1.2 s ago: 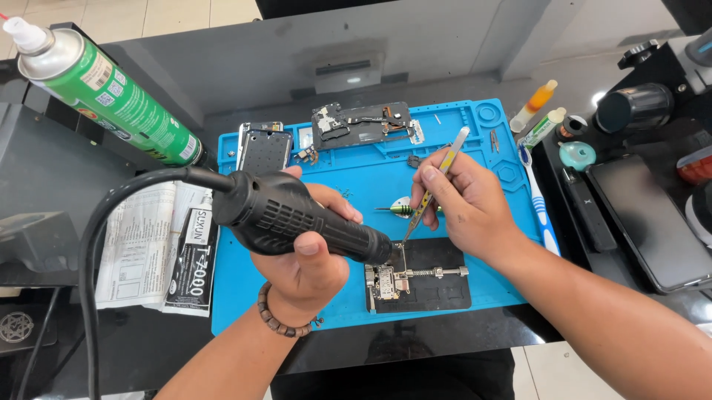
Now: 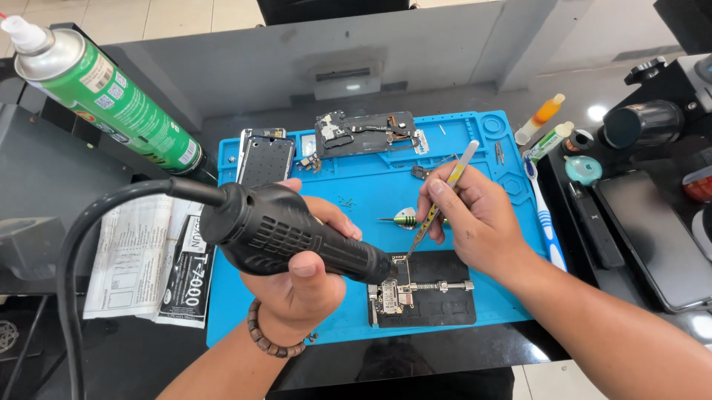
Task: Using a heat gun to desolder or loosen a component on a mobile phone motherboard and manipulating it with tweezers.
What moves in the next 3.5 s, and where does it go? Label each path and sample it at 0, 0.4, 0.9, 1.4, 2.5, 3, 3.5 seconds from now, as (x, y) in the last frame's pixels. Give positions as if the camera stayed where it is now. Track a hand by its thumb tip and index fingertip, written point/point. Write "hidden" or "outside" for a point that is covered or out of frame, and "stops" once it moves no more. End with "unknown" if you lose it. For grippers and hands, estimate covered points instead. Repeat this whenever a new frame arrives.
left hand: (307, 254)/(293, 198) (310, 251)/(296, 191) (307, 253)/(311, 209) (306, 255)/(301, 200) (320, 270)/(318, 216) (326, 271)/(312, 209) (327, 271)/(299, 206)

